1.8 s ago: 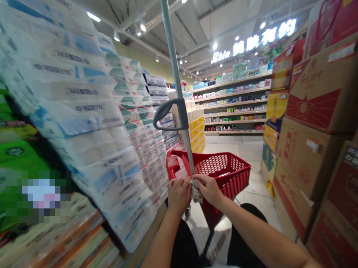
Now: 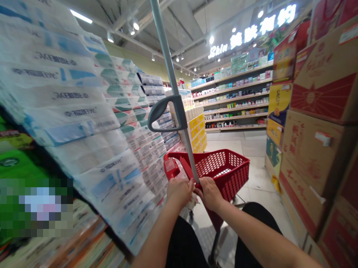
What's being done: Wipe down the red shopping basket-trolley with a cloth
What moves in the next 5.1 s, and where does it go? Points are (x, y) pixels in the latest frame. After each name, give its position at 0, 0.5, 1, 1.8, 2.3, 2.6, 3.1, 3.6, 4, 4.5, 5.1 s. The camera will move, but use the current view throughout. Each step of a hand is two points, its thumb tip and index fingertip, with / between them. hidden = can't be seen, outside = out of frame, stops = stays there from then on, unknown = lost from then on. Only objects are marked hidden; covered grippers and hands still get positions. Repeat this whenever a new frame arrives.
off-white cloth: (192, 198) (196, 198) (199, 199) (198, 203) (197, 204) (200, 203) (199, 205) (196, 203) (189, 192) (188, 201) (191, 205)
left hand: (193, 179)/(189, 187) (191, 181)/(190, 189) (195, 184)/(194, 187) (195, 187)/(193, 191) (195, 189)/(193, 192) (196, 186)/(194, 189) (197, 190)/(197, 193) (197, 184)/(194, 189) (187, 194)/(190, 188) (188, 187)/(190, 189) (185, 185)/(190, 190)
right hand: (197, 188)/(196, 182) (199, 188)/(198, 183) (201, 190)/(199, 184) (201, 192)/(199, 185) (201, 192)/(199, 185) (202, 192)/(200, 185) (203, 192)/(200, 184) (202, 192)/(199, 184) (201, 191)/(200, 185) (204, 190)/(202, 184) (206, 188)/(204, 183)

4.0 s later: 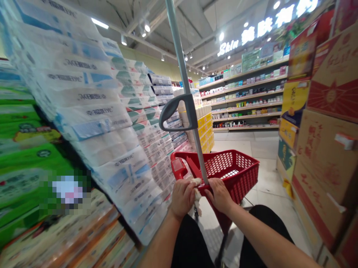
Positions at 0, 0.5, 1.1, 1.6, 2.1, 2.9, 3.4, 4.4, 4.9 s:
red shopping basket-trolley: (221, 174) (221, 174) (222, 174) (222, 174) (222, 173) (225, 175) (230, 180) (226, 181) (225, 181)
off-white cloth: (195, 189) (194, 197) (197, 202) (198, 202) (201, 198) (194, 173) (191, 168) (185, 174) hidden
left hand: (193, 191)/(196, 185) (194, 184)/(196, 186) (191, 182)/(196, 187) (197, 180)/(200, 187) (199, 186)/(202, 179) (198, 174)/(196, 171) (200, 172)/(194, 163) (178, 189)/(184, 172) unknown
right hand: (206, 189)/(205, 183) (210, 189)/(208, 182) (212, 187)/(210, 181) (212, 185)/(210, 180) (211, 183)/(210, 179) (200, 177)/(201, 176) (202, 180)/(199, 178) (199, 187)/(194, 176) (188, 181)/(183, 176)

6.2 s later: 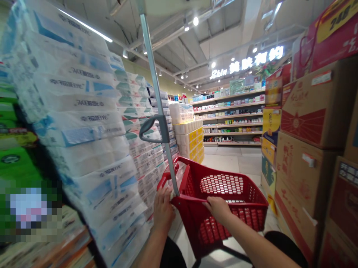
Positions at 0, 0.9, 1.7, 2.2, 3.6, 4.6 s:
red shopping basket-trolley: (215, 200) (211, 207) stops
off-white cloth: (169, 191) (153, 176) (164, 176) (161, 173) (165, 184) (165, 189)
left hand: (168, 204)/(172, 189) (156, 181)/(158, 169) (162, 188)/(171, 178) (161, 184)/(168, 178) (161, 187)/(167, 179) (160, 195)/(166, 187)
right hand: (205, 201)/(209, 206) (196, 210)/(201, 213) (196, 209)/(201, 213) (196, 210)/(201, 213) (192, 211)/(179, 200) (193, 214)/(179, 201)

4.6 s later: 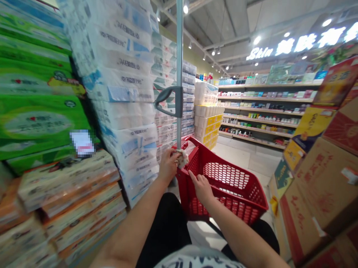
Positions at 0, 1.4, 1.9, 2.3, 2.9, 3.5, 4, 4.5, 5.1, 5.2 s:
off-white cloth: (181, 157) (184, 172) (186, 180) (186, 185) (184, 187) (185, 182) (187, 183) (186, 177) (189, 172) (188, 172)
left hand: (176, 161)/(182, 156) (175, 179)/(181, 173) (178, 183)/(183, 177) (179, 186)/(185, 181) (181, 190)/(184, 182) (181, 186)/(184, 180) (182, 188)/(185, 181) (180, 180)/(185, 172) (187, 172)/(188, 169) (184, 172)/(188, 167)
right hand: (200, 184)/(190, 171) (198, 184)/(191, 172) (197, 184)/(191, 174) (194, 181)/(191, 171) (195, 181)/(191, 172) (196, 182)/(192, 172) (198, 184)/(192, 172) (199, 185)/(192, 173) (199, 184)/(193, 178) (199, 184)/(193, 176)

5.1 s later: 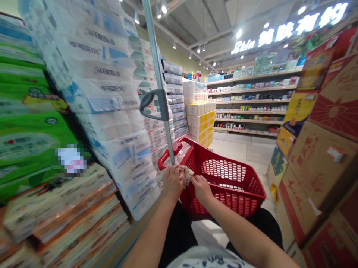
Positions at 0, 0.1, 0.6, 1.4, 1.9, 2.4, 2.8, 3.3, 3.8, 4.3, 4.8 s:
off-white cloth: (185, 174) (184, 174) (179, 166) (178, 159) (175, 171) (177, 160) (175, 170) (180, 174) (181, 177) (181, 179) (182, 174)
left hand: (183, 174)/(183, 171) (180, 174)/(183, 169) (177, 170)/(181, 163) (176, 158)/(179, 154) (178, 172)/(182, 170) (174, 159)/(177, 157) (180, 171)/(182, 170) (176, 175)/(179, 171) (177, 183)/(180, 182) (179, 180)/(182, 177) (182, 179)/(186, 174)

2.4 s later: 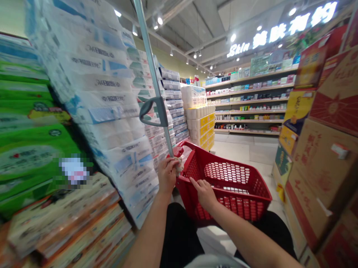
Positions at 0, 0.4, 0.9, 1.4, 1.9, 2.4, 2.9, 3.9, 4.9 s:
off-white cloth: (178, 165) (177, 175) (182, 179) (183, 182) (184, 184) (185, 179) (187, 191) (188, 187) (187, 180)
left hand: (175, 165)/(179, 162) (182, 176)/(185, 175) (179, 180)/(181, 176) (180, 188)/(183, 187) (182, 185)/(184, 182) (185, 184)/(189, 179) (186, 197)/(190, 195) (186, 188)/(192, 185) (187, 182)/(191, 176)

